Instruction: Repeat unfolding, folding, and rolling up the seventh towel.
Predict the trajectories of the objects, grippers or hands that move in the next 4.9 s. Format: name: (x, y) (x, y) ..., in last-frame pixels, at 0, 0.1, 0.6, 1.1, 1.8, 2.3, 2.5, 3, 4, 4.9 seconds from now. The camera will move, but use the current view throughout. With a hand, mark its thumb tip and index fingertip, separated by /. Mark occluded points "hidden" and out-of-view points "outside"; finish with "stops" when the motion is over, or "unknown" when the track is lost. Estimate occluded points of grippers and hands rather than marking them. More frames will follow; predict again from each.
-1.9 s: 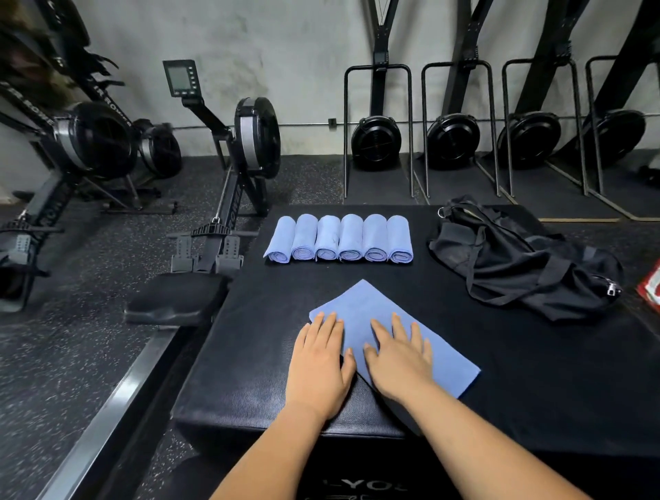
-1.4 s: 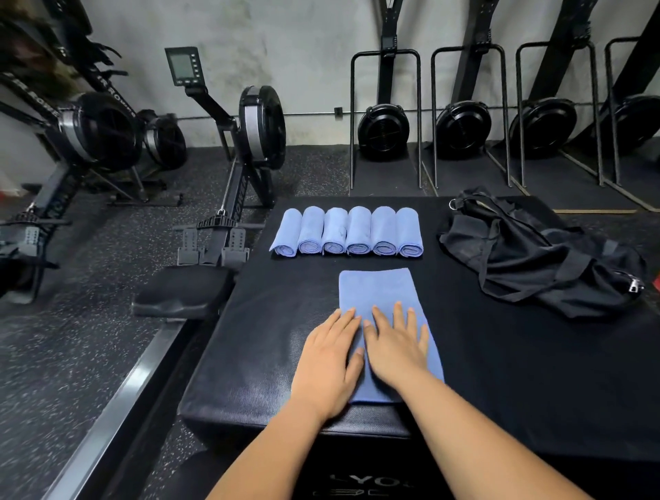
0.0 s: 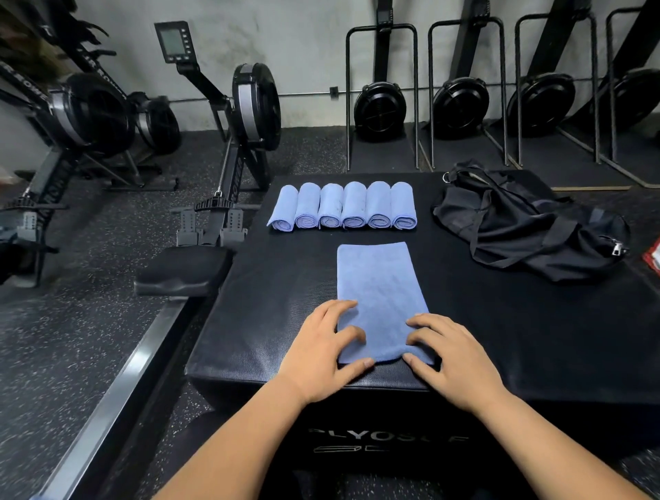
left hand: (373, 356)/(360, 340) (375, 363)/(361, 340) (354, 333)/(347, 335) (344, 330)/(337, 330) (345, 346)/(343, 328) (341, 323)/(339, 331) (343, 322)/(334, 323) (348, 331)/(342, 319) (337, 322)/(340, 317) (342, 322)/(334, 331)
right hand: (407, 357)/(411, 348) (407, 350)/(412, 346) (409, 358)/(415, 346) (418, 338)/(432, 342) (419, 353)/(422, 334) (423, 325)/(426, 331) (422, 327)/(432, 331) (419, 335)/(422, 319) (423, 331)/(425, 322) (418, 329)/(430, 336)

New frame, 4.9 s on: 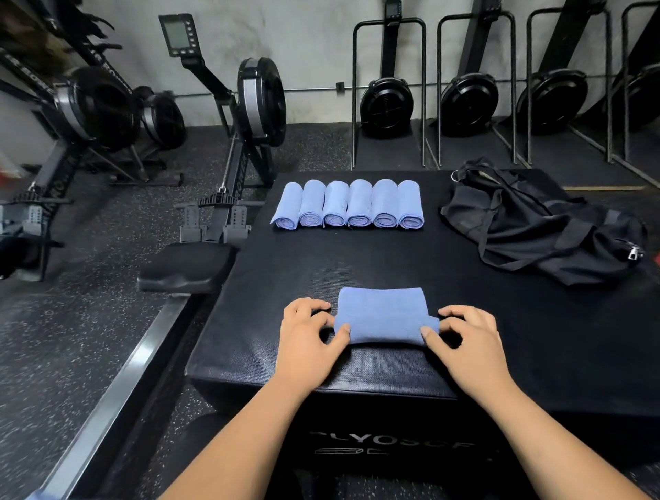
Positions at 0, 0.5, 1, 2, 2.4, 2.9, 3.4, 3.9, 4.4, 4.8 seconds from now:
light blue towel: (384, 316) (383, 310) (386, 322) (365, 310) (333, 294) (306, 254) (293, 192) (296, 185) (291, 186) (294, 190)
left hand: (346, 325)/(337, 334) (352, 330)/(343, 306) (345, 320)/(337, 331) (354, 322)/(350, 304) (335, 315)/(324, 288) (305, 275)/(297, 253) (295, 219)/(287, 200) (295, 206)/(290, 194) (280, 213)/(271, 198) (216, 244)/(196, 228)
right hand: (424, 333)/(437, 340) (425, 334)/(429, 310) (428, 322)/(431, 332) (388, 332)/(383, 312) (346, 318)/(345, 302) (313, 278)/(317, 263) (298, 209)/(302, 200) (296, 195)/(305, 195) (290, 197)/(303, 187) (218, 235)/(236, 216)

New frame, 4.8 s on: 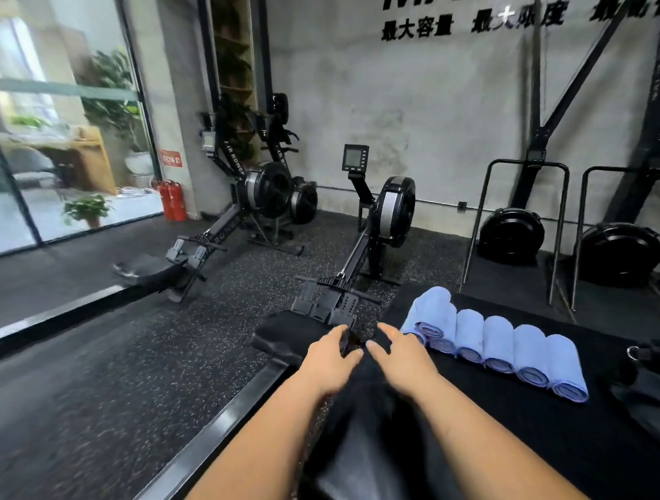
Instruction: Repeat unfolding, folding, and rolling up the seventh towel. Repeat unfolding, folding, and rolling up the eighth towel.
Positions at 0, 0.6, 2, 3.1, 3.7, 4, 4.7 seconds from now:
light blue towel with Yoga Fitness logo: hidden outside outside outside outside (86, 480) (206, 410)
left hand: (360, 350)/(342, 325) (166, 499)/(149, 468) outside outside/(62, 499) outside outside/(46, 474) (158, 377)/(159, 381)
right hand: (365, 341)/(379, 324) (179, 449)/(195, 414) outside (94, 461)/(68, 469) (99, 440)/(72, 444) (82, 423)/(50, 428) (230, 321)/(212, 312)

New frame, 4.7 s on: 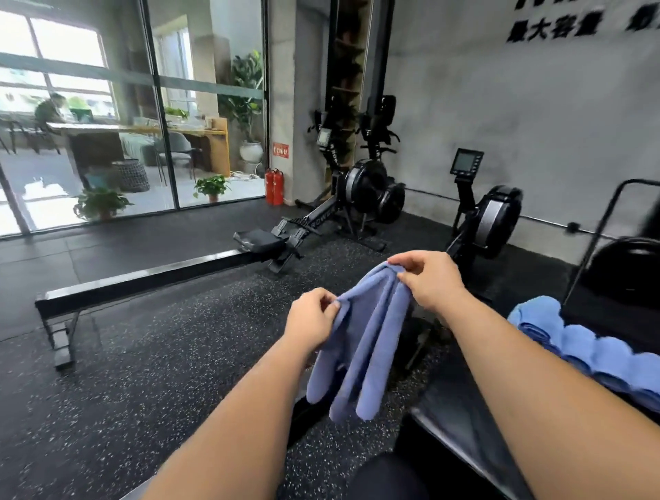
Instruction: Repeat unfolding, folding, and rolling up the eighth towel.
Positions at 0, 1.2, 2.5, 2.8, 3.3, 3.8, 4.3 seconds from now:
light blue towel with Yoga Fitness logo: (361, 338) (608, 465) outside outside outside outside outside
left hand: (335, 305)/(335, 308) (620, 465)/(586, 454) (627, 469)/(591, 428) (619, 466)/(581, 419) (625, 468)/(586, 434) (622, 440)/(591, 398) (621, 429)/(599, 409)
right hand: (399, 274)/(388, 264) outside (657, 492)/outside outside outside outside outside

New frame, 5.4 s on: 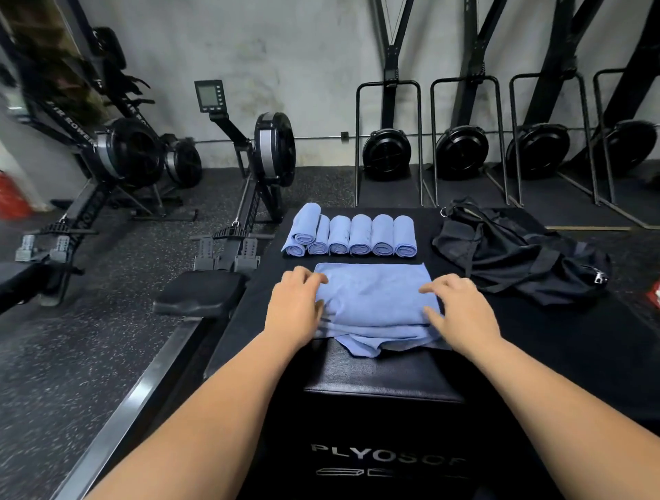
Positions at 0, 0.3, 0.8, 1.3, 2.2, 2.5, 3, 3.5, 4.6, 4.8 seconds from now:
light blue towel with Yoga Fitness logo: (373, 306) (372, 306) (378, 308) (381, 308) (389, 304) (380, 300) (384, 324) (390, 321) (382, 325) (383, 325)
left hand: (319, 302)/(322, 283) (345, 342)/(354, 321) (361, 346)/(358, 320) (336, 322)/(338, 311) (342, 306)/(333, 310) (371, 321)/(357, 318) (335, 326)/(337, 317) (322, 288)/(325, 290) (321, 278)/(320, 281) (321, 278)/(321, 282)
right hand: (425, 313)/(423, 297) (389, 344)/(390, 339) (435, 334)/(416, 329) (461, 328)/(460, 331) (464, 300)/(463, 298) (434, 320)/(438, 318) (448, 328)/(446, 310) (450, 291)/(451, 292) (428, 280)/(432, 281) (428, 280)/(431, 283)

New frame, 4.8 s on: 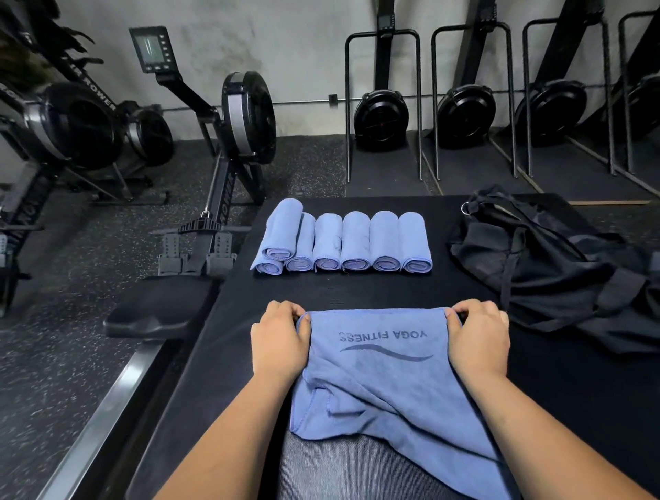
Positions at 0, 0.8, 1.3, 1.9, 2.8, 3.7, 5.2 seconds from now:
light blue towel with Yoga Fitness logo: (392, 383) (392, 386) (413, 344) (443, 315) (426, 435) (399, 409) (397, 415)
left hand: (304, 315)/(303, 320) (293, 316)/(288, 317) (273, 274)/(255, 274) (184, 134)/(170, 134) (113, 176)/(129, 174) (317, 319)/(309, 302) (299, 479)/(293, 449)
right hand: (452, 313)/(455, 317) (467, 314)/(465, 312) (552, 266)/(550, 259) outside outside (467, 313)/(468, 296) (353, 440)/(363, 386)

